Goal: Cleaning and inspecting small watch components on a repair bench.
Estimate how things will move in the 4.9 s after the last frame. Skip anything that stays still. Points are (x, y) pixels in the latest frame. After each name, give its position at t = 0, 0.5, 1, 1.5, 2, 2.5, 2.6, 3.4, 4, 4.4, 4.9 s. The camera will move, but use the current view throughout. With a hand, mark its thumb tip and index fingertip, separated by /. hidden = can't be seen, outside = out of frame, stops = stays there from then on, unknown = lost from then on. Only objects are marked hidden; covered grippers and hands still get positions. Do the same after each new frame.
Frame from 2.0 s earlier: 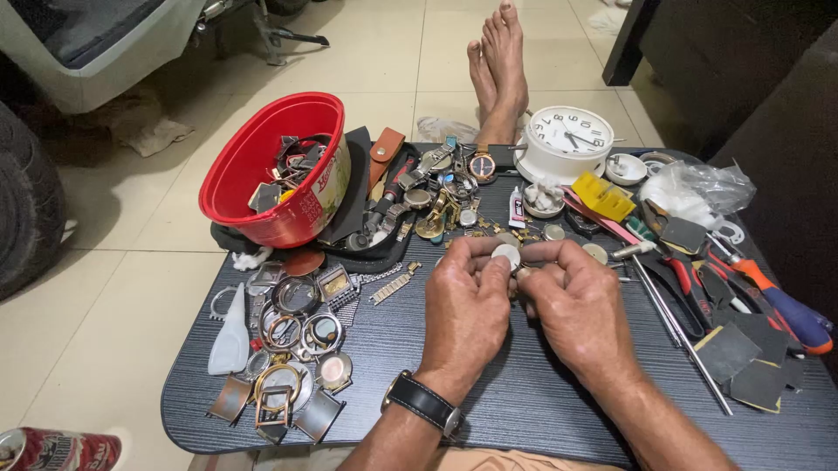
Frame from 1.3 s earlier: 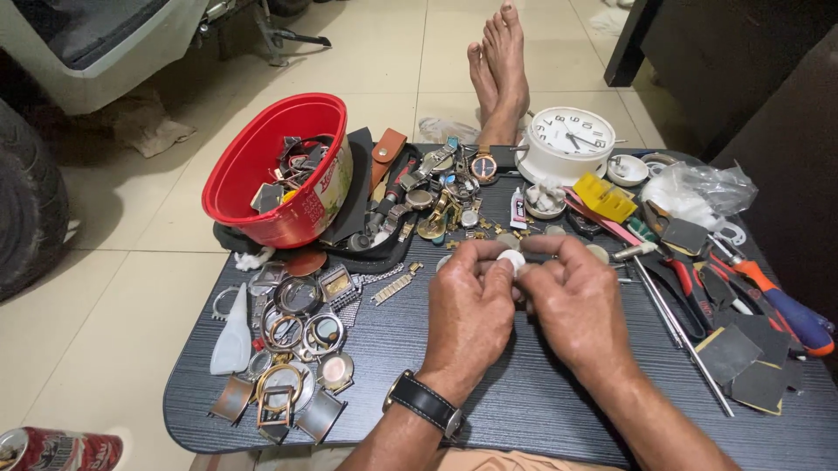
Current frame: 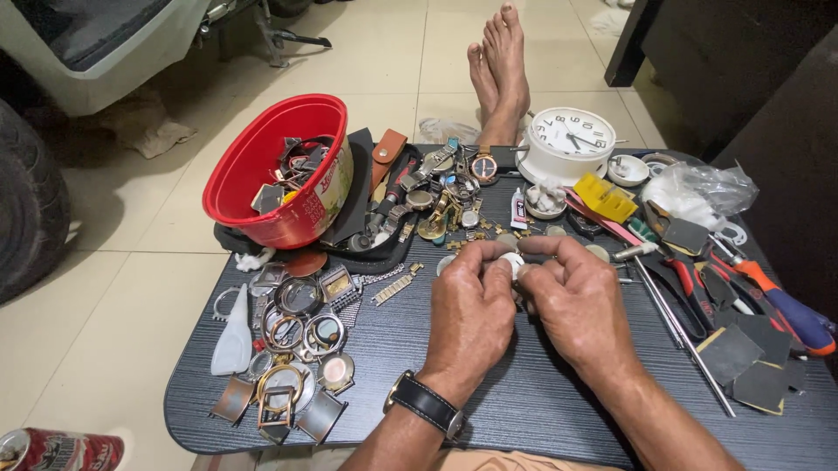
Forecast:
left hand: (497, 264)/(514, 256) (500, 264)/(514, 245) (496, 264)/(509, 252) (495, 265)/(513, 252) (499, 267)/(517, 253) (494, 266)/(520, 249) (500, 269)/(514, 245) (500, 274)/(494, 246) (499, 275)/(493, 245) (499, 273)/(489, 240) (502, 275)/(497, 245)

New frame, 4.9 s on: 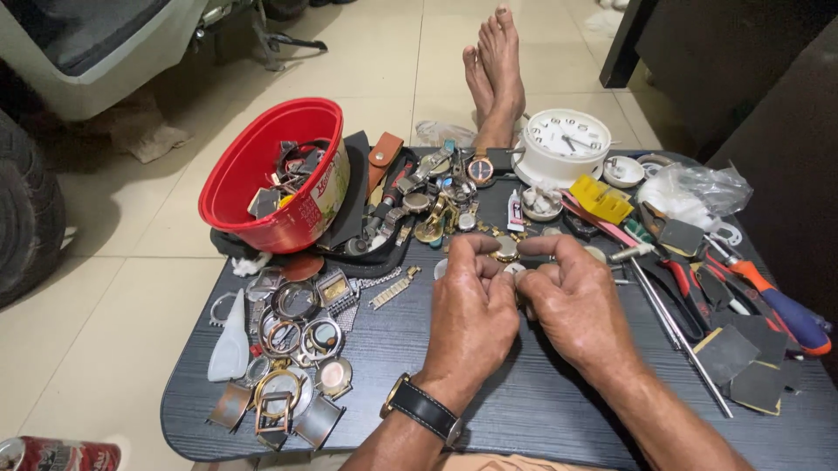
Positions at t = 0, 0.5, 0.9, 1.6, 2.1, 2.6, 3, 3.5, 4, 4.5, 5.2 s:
left hand: (500, 277)/(494, 246) (497, 274)/(487, 243) (501, 276)/(495, 245) (494, 271)/(486, 240) (503, 269)/(507, 257) (501, 266)/(506, 257) (500, 263)/(497, 242) (496, 264)/(487, 239) (490, 265)/(489, 239) (487, 262)/(488, 238) (491, 257)/(503, 251)
right hand: (524, 283)/(522, 253) (526, 280)/(522, 253) (522, 277)/(517, 254) (528, 273)/(516, 256) (525, 272)/(515, 256) (527, 273)/(516, 264) (521, 271)/(512, 268) (525, 274)/(510, 263) (523, 273)/(516, 251) (519, 281)/(510, 259) (529, 283)/(522, 248)

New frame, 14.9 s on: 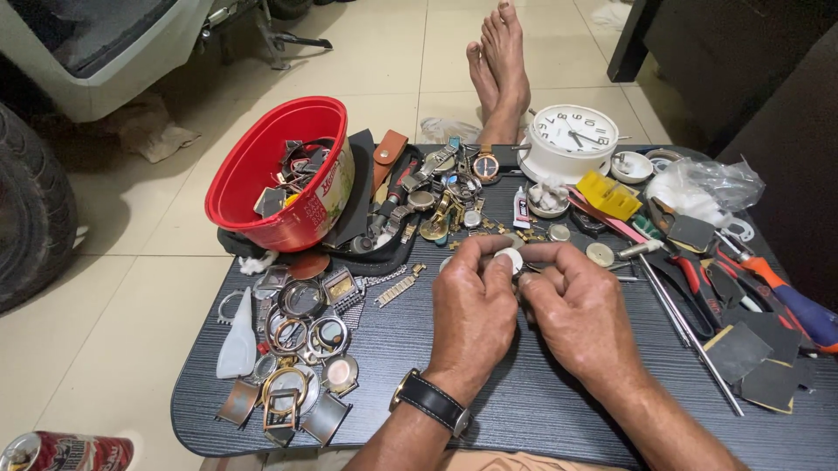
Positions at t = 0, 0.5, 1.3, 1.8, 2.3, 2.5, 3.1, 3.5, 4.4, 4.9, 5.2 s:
left hand: (497, 259)/(508, 244) (494, 258)/(509, 246) (493, 258)/(510, 247) (492, 258)/(511, 242) (504, 267)/(510, 253) (501, 266)/(511, 253) (499, 268)/(517, 252) (501, 270)/(505, 241) (497, 269)/(491, 236) (497, 273)/(495, 240) (493, 270)/(489, 236)

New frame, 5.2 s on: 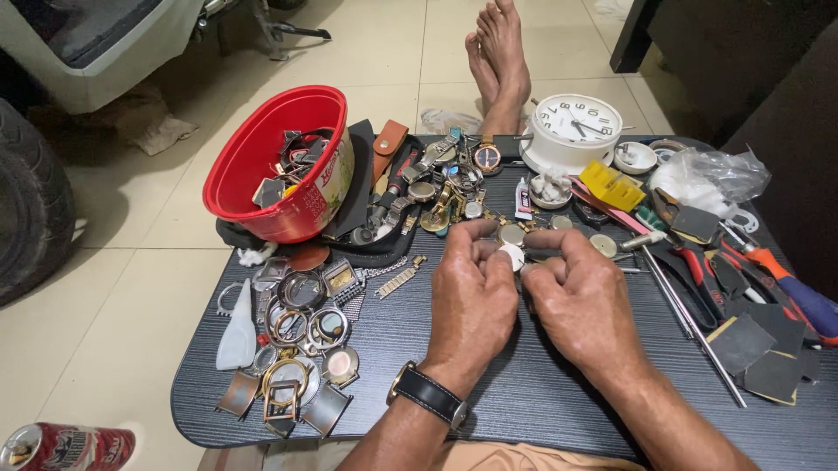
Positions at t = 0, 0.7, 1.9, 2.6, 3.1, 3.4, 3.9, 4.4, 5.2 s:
left hand: (494, 260)/(490, 227) (503, 259)/(494, 227) (497, 253)/(510, 240) (496, 257)/(513, 246) (498, 259)/(516, 245) (499, 258)/(516, 244) (499, 257)/(519, 243) (493, 252)/(511, 240) (495, 252)/(511, 241)

